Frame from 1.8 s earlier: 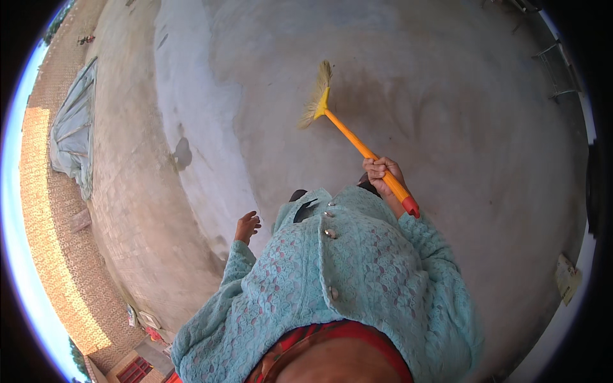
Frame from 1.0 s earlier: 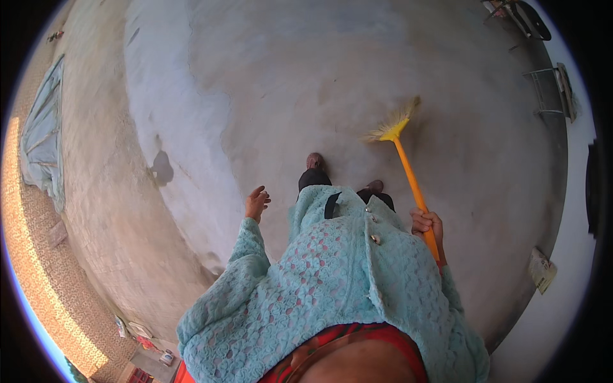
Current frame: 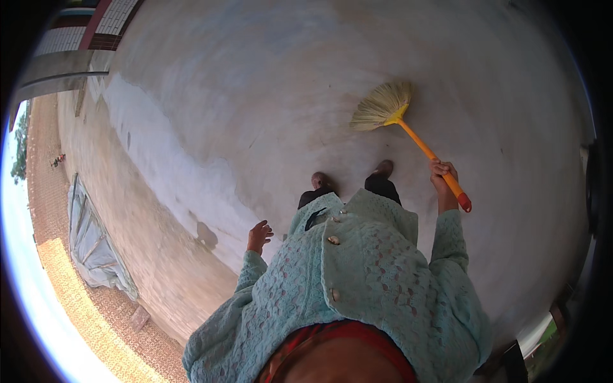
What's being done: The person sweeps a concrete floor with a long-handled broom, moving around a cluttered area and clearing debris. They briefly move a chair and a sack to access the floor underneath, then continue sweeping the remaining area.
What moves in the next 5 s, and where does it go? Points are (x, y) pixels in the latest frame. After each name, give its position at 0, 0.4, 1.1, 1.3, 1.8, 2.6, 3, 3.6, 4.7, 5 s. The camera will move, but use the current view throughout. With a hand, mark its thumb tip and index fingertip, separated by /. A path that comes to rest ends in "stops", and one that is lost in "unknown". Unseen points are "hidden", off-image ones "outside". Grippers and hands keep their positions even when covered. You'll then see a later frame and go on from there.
straw broom with orange handle: (412, 134) (422, 146) (411, 107) (453, 130) (442, 175) (476, 185) (403, 119) (470, 167) (448, 91) (487, 134)
left hand: (267, 227)/(267, 222) (273, 222)/(274, 216) (264, 233)/(264, 228) (267, 222)/(266, 212) (274, 203)/(276, 195) (267, 213)/(268, 210) (267, 213)/(268, 204) (278, 192)/(278, 183) (324, 102)/(322, 99) (314, 137)/(313, 134)
right hand: (443, 163)/(439, 160) (437, 200)/(435, 196) (435, 131)/(428, 128) (469, 155)/(464, 151) (447, 225)/(445, 213) (467, 212)/(468, 201) (418, 159)/(417, 155) (478, 195)/(475, 192) (466, 118)/(462, 116) (502, 167)/(499, 163)

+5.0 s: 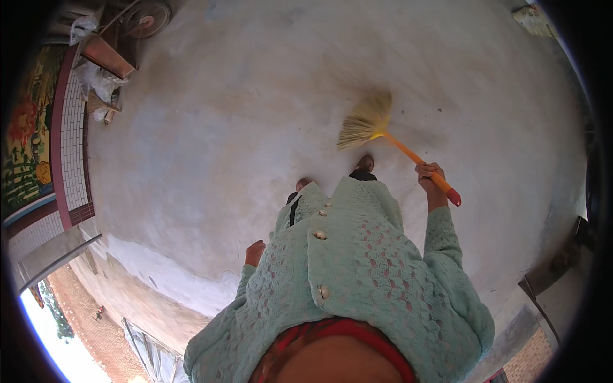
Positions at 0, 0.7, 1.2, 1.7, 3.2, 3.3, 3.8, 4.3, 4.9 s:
straw broom with orange handle: (397, 145) (379, 111) (387, 109) (458, 119) (415, 42) (407, 44) (470, 78) (480, 75) (485, 97)
left hand: (265, 246)/(264, 242) (267, 228)/(266, 223) (263, 228)/(261, 221) (262, 196)/(260, 192) (286, 113)/(284, 114) (289, 91)/(286, 91) (318, 58)/(312, 59) (324, 45)/(321, 48) (371, 2)/(369, 5)
right hand: (430, 164)/(425, 162) (405, 149)/(401, 142) (415, 131)/(409, 130) (464, 146)/(460, 135) (435, 72)/(430, 67) (424, 67)/(420, 65) (481, 101)/(479, 101) (490, 100)/(483, 95) (476, 113)/(476, 114)

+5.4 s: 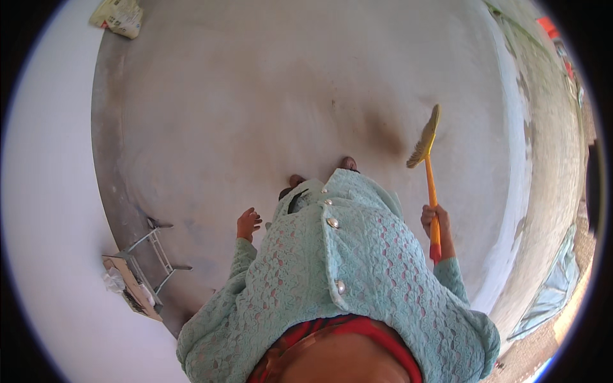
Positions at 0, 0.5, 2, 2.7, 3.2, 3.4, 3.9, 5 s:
straw broom with orange handle: (429, 175) (376, 124) (448, 115) (384, 107) (420, 72) (454, 99) (409, 105) (363, 42)
left hand: (256, 214)/(256, 207) (252, 234)/(248, 231) (267, 221)/(267, 215) (265, 235)/(265, 230) (277, 199)/(278, 197) (267, 179)/(267, 176) (263, 223)/(261, 219) (297, 191)/(295, 191)
right hand: (431, 206)/(430, 201) (380, 135)/(379, 135) (454, 152)/(453, 149) (386, 125)/(384, 127) (434, 103)/(432, 98) (457, 129)/(457, 124) (409, 114)/(408, 114) (388, 53)/(385, 52)

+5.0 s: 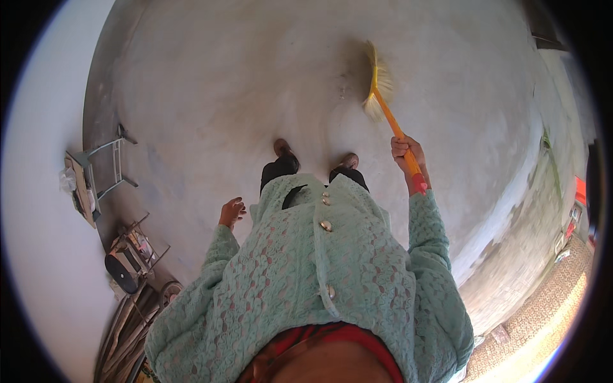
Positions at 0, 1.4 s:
straw broom with orange handle: (387, 111) (362, 124)
left hand: (241, 204)/(242, 199) (254, 207)/(254, 202)
right hand: (401, 141)/(399, 137) (415, 182)/(402, 158)

